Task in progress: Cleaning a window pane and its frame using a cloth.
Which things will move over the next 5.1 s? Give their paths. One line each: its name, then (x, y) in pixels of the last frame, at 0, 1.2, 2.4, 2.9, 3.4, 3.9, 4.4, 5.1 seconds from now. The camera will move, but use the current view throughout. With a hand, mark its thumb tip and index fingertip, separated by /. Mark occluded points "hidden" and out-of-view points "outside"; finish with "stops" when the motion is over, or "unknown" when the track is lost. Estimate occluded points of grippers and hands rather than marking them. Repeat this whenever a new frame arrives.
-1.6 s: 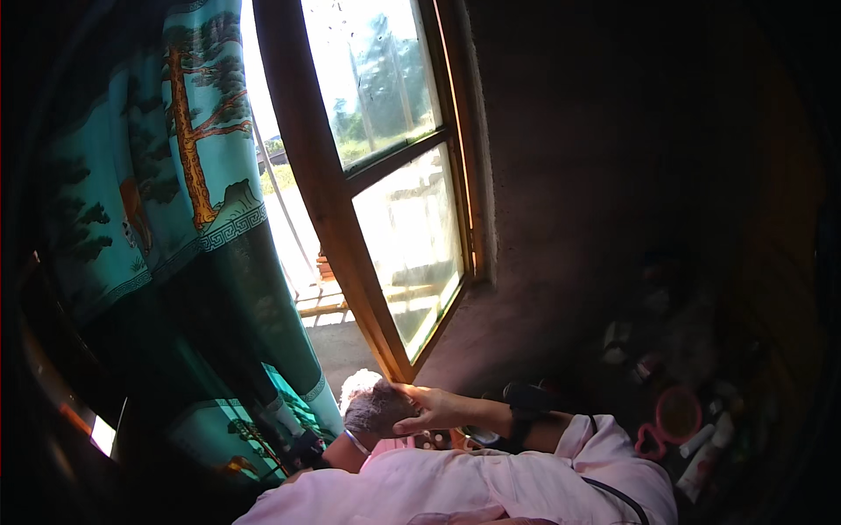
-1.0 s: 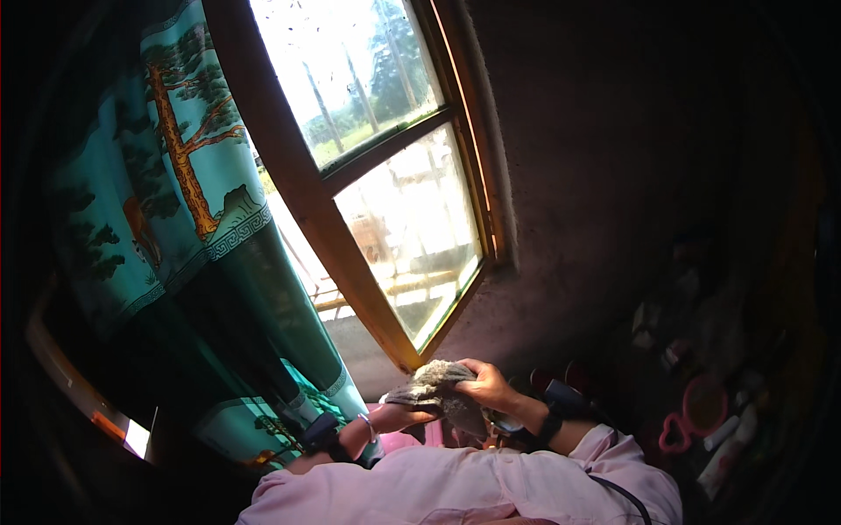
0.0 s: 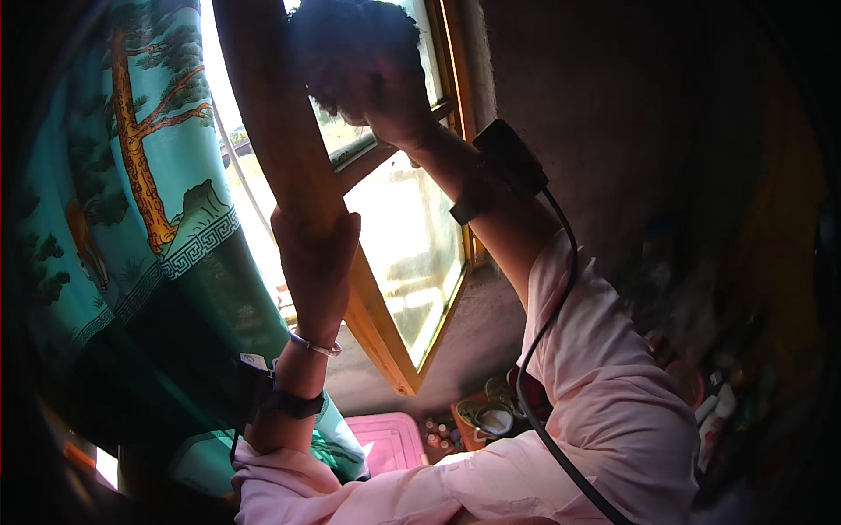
grey cleaning cloth: (348, 55) outside (536, 397) (499, 439) (356, 514) outside (201, 519) (162, 495)
left hand: (351, 220)/(306, 199) (360, 213)/(314, 181) outside outside outside outside outside (178, 517)/(172, 505)
right hand: (328, 60)/(331, 28) outside (549, 373)/(534, 374) (508, 418)/(494, 420) (350, 496)/(346, 500) outside (188, 509)/(190, 506) (153, 489)/(152, 481)

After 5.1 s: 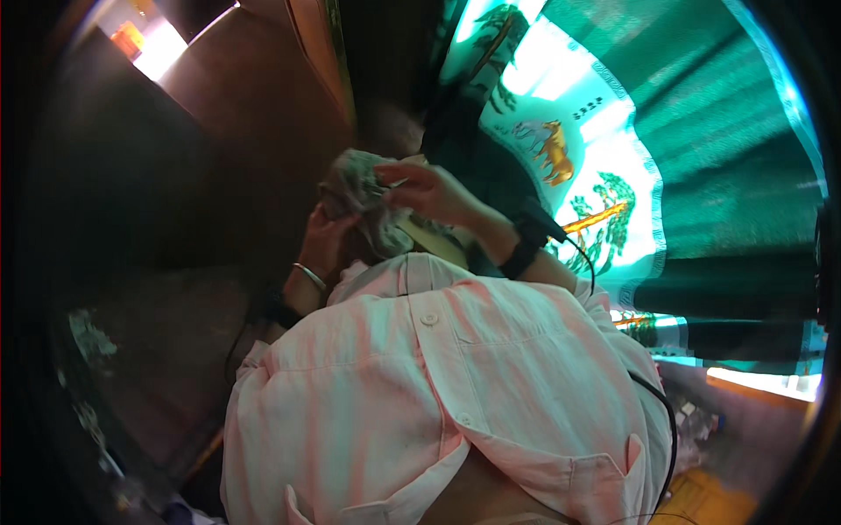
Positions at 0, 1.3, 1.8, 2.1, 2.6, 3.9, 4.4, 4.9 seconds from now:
grey cleaning cloth: (364, 197) (220, 134) (291, 72) (339, 57) (384, 18) outside outside (375, 9)
green patterned curtain: (657, 184) (678, 80) (735, 301) (661, 333) (590, 352) (653, 322) (636, 333) (655, 338)
left hand: (343, 236)/(353, 210) (216, 133)/(221, 130) (280, 76)/(287, 71) (327, 58)/(338, 54) (372, 18)/(383, 12) outside outside (364, 10)/outside
right hand: (389, 198)/(382, 170) (533, 42)/(539, 43) (649, 306)/(650, 317) (652, 347)/(650, 354) (670, 373)/(668, 381) (662, 306)/(655, 312) (657, 328)/(650, 334) (647, 339)/(645, 340)

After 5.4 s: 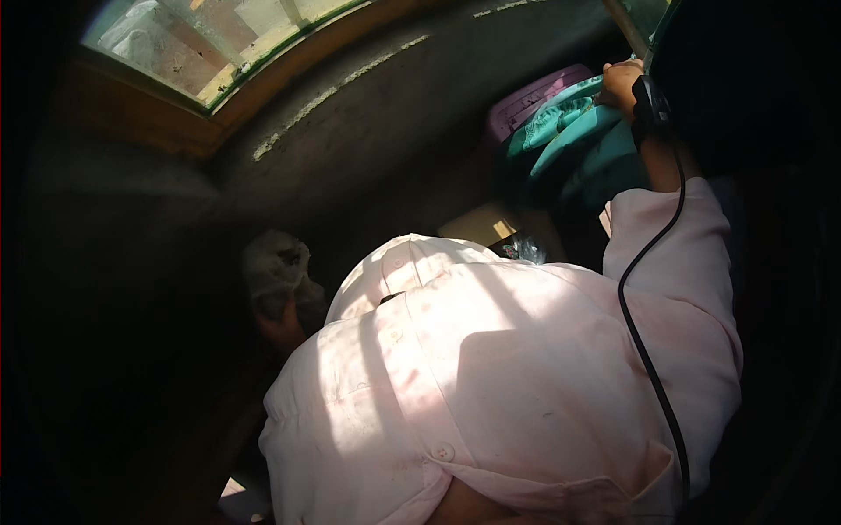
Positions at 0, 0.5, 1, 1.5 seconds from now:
grey cleaning cloth: (280, 273) (279, 262) (277, 242) (319, 150)
green patterned curtain: (618, 138) (668, 202) (669, 230) (677, 191)
left hand: (290, 294)/(257, 289) (288, 276)/(255, 272) (287, 260)/(252, 252) (327, 170)/(303, 146)
right hand: (609, 82)/(605, 63) (665, 218)/(667, 202) (656, 283)/(657, 270) (660, 224)/(658, 214)

